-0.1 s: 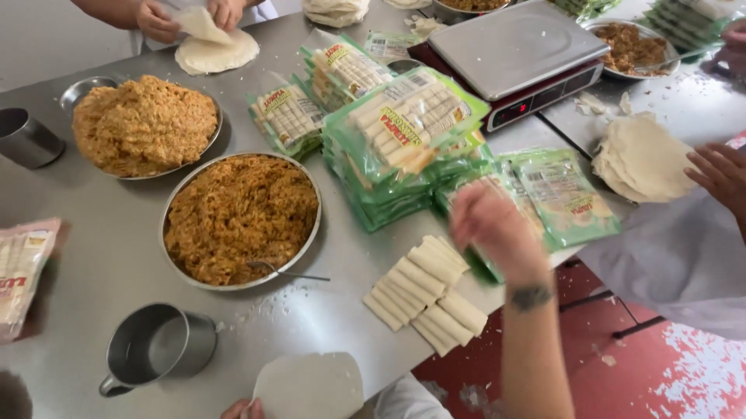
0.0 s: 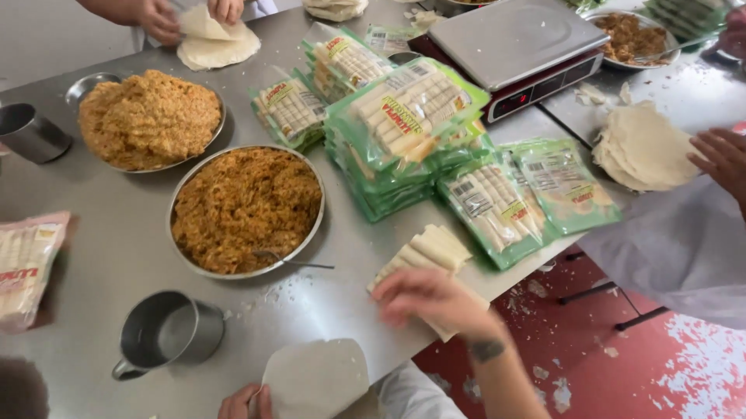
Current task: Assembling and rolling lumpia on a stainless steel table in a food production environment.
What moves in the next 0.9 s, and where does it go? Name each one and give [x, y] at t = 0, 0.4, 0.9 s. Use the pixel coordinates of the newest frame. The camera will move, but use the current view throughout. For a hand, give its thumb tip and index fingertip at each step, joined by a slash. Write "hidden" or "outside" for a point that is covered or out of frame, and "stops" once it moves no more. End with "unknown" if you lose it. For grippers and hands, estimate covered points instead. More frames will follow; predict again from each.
thin round white lumpia wrapper: [315, 379] [290, 412] [301, 408]
left hand: [263, 386]/[260, 387] outside/[258, 415] [243, 413]/[244, 390]
right hand: [391, 305]/[376, 297] [323, 374]/[310, 342] [325, 366]/[312, 342]

